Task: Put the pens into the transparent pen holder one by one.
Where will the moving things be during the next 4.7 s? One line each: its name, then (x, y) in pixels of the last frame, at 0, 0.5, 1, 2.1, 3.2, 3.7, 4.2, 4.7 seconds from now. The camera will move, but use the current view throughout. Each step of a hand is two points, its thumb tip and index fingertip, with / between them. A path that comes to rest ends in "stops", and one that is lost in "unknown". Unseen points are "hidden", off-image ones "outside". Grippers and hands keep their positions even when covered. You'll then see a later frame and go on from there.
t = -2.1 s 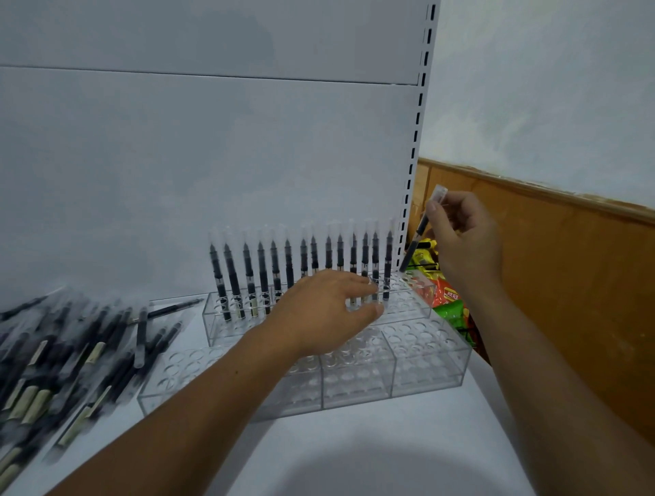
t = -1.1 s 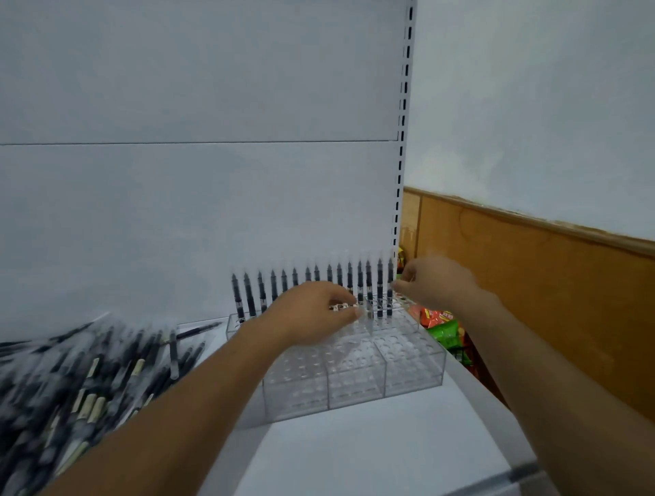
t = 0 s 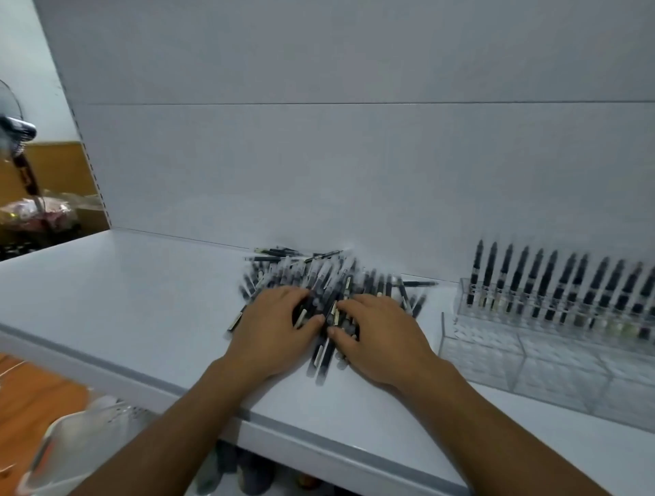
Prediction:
black pen with clear cap: hidden hidden (356, 306) outside outside outside outside outside
black pen with clear cap: hidden hidden (316, 264) (595, 213) outside outside outside (592, 212)
black pen with clear cap: hidden hidden (300, 269) (542, 243) (623, 281) (619, 286) (620, 270) (495, 236)
left hand: (323, 312)/(311, 286) (329, 293)/(308, 303) (308, 268)/(305, 287) (558, 229)/(570, 253) (638, 277)/(647, 301) (634, 279)/(643, 302) (637, 261)/(645, 286) (507, 231)/(523, 234)
right hand: (328, 321)/(334, 296) (330, 315)/(339, 311) (355, 286)/(355, 294) outside/(651, 267) outside outside outside (581, 214)/(571, 220)

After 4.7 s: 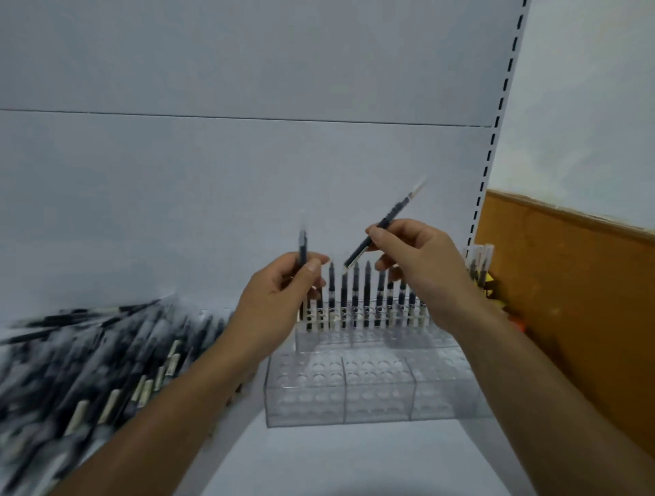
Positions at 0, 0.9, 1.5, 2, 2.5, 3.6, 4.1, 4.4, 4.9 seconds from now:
black pen with clear cap: (384, 225) (305, 295) stops
black pen with clear cap: (303, 264) (287, 282) (341, 251) (319, 293) stops
left hand: (314, 257)/(329, 257) (295, 287)/(296, 280) (307, 312)/(291, 285) (313, 315)/(298, 293) (289, 295)/(287, 278) (29, 383)/(39, 349) (11, 354)/(23, 346) (75, 357)/(26, 382) (65, 309)/(79, 329)
right hand: (373, 230)/(369, 236) (307, 286)/(311, 288) (345, 231)/(344, 234) (312, 280)/(320, 281) (315, 283)/(328, 287) (81, 422)/(107, 372) (63, 425)/(111, 415) (70, 423)/(110, 421) (131, 352)/(139, 330)

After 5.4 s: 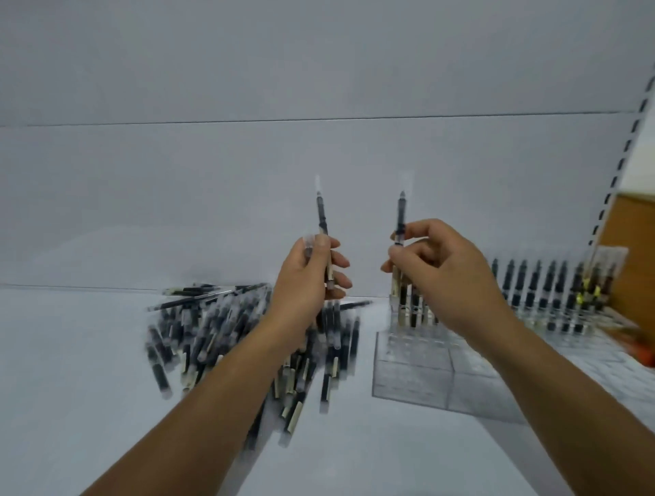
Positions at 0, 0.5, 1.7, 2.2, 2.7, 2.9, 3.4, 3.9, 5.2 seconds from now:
black pen with clear cap: (399, 235) (446, 249) (432, 288) stops
black pen with clear cap: (324, 230) (380, 255) (420, 280) (477, 260) (449, 286) stops
black pen with clear cap: (307, 266) (356, 287) (375, 306) (366, 306) (366, 308) (362, 305) (358, 301) (392, 298) (460, 287)
left hand: (322, 236)/(338, 246) (380, 266)/(387, 278) (408, 297)/(404, 304) (402, 298)/(405, 292) (402, 301)/(402, 299) (397, 297)/(396, 297) (389, 295)/(393, 292) (418, 300)/(417, 292) (423, 315)/(408, 308)
right hand: (391, 243)/(393, 233) (440, 247)/(443, 246) (430, 276)/(423, 274) (483, 242)/(483, 248) (448, 264)/(451, 267) (443, 264)/(448, 270) (445, 274)/(449, 281) (412, 282)/(406, 276) (450, 265)/(463, 268)

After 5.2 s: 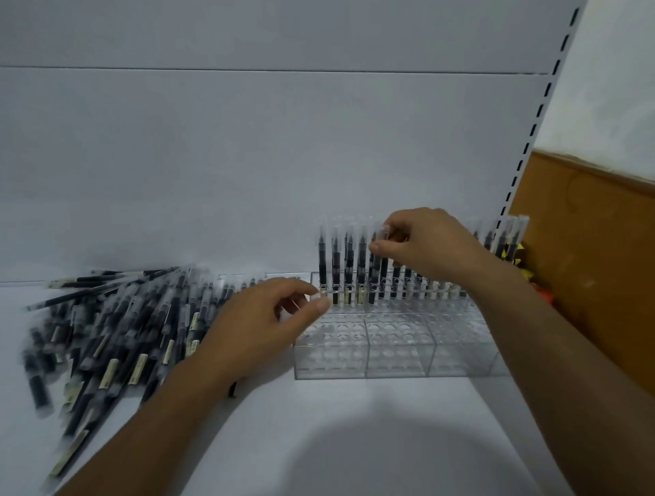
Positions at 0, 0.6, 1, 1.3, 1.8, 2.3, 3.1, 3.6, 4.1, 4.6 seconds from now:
black pen with clear cap: hidden hidden hidden hidden hidden hidden (253, 291) (308, 225) (423, 195) (415, 233)
black pen with clear cap: hidden hidden hidden hidden hidden (177, 288) (185, 265) (230, 216) (352, 208) (366, 235)
black pen with clear cap: hidden hidden hidden hidden hidden (172, 285) (180, 259) (224, 210) (345, 204) (359, 230)
left hand: (329, 301)/(322, 291) (200, 308)/(187, 288) (195, 327)/(180, 296) (200, 322)/(181, 286) (199, 306)/(182, 298) (178, 277)/(176, 273) (178, 257)/(186, 248) (220, 227)/(227, 213) (339, 223)/(350, 208) (349, 249)/(360, 235)
right hand: (365, 242)/(379, 244) (237, 309)/(250, 298) (200, 320)/(216, 304) (210, 325)/(212, 322) (230, 297)/(229, 304) (232, 279)/(230, 303) (263, 282)/(251, 286) (310, 236)/(313, 231) (414, 210)/(419, 194) (406, 243)/(405, 234)

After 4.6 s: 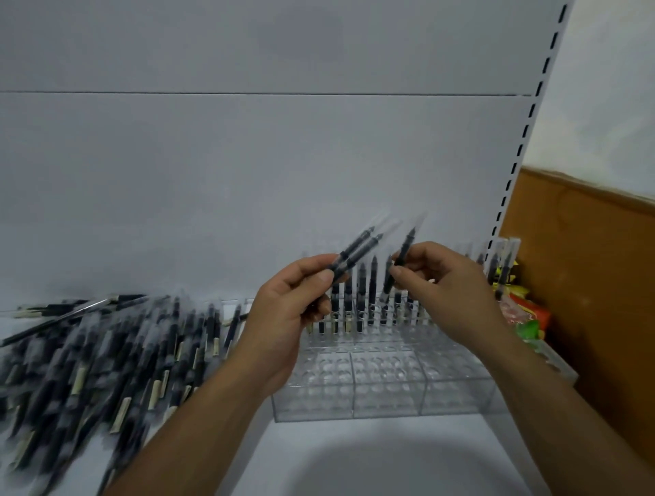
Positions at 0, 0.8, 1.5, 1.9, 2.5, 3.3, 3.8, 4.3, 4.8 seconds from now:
black pen with clear cap: (402, 258) (374, 291) (377, 294) hidden hidden hidden hidden hidden hidden
black pen with clear cap: (349, 263) (352, 266) (355, 268) (357, 270) (431, 244) (391, 292) hidden hidden hidden
black pen with clear cap: (342, 257) (346, 258) (348, 262) (349, 264) (354, 269) (357, 271) (370, 275) (432, 255) (405, 292)
left hand: (332, 277)/(343, 262) (331, 278)/(342, 263) (333, 280)/(344, 266) (334, 280)/(344, 267) (344, 289)/(346, 268) (346, 290)/(349, 271) (358, 295)/(359, 275) (398, 340)/(399, 318) (399, 340)/(399, 321)
right hand: (393, 268)/(392, 259) (372, 283)/(376, 280) (369, 289)/(376, 295) (369, 280)/(366, 283) (437, 232)/(435, 244) (387, 276)/(395, 282) (388, 268)/(386, 275) (440, 232)/(438, 242) (399, 271)/(408, 278)

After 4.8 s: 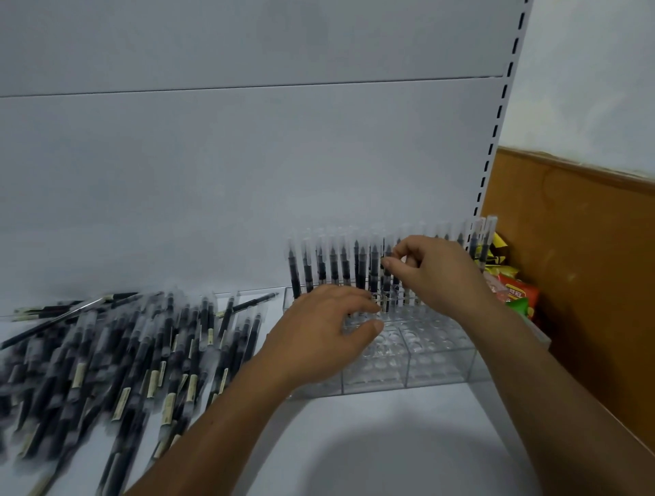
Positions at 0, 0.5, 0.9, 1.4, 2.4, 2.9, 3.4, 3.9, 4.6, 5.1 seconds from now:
black pen with clear cap: (389, 274) (374, 272) hidden hidden hidden hidden hidden hidden hidden hidden
black pen with clear cap: hidden hidden hidden hidden (224, 324) (219, 284) (291, 247) (418, 219) (408, 260) (408, 268)
pair of black pens with clear caps: hidden hidden hidden hidden (174, 334) (168, 320) (174, 273) (305, 235) (364, 248) (364, 249)
left hand: (383, 318)/(384, 301) (367, 295)/(371, 283) (210, 349)/(200, 310) (212, 384)/(192, 327) (176, 344)/(182, 316) (170, 313)/(167, 316) (176, 273)/(180, 279) (307, 240)/(310, 250) (365, 254)/(368, 261) (365, 254)/(369, 262)
right hand: (382, 253)/(392, 260) (378, 273)/(392, 284) (214, 317)/(227, 311) (218, 341)/(230, 321) (220, 317)/(220, 301) (215, 284)/(205, 269) (283, 251)/(281, 233) (406, 216)/(410, 202) (402, 257)/(405, 248) (406, 258)/(405, 257)

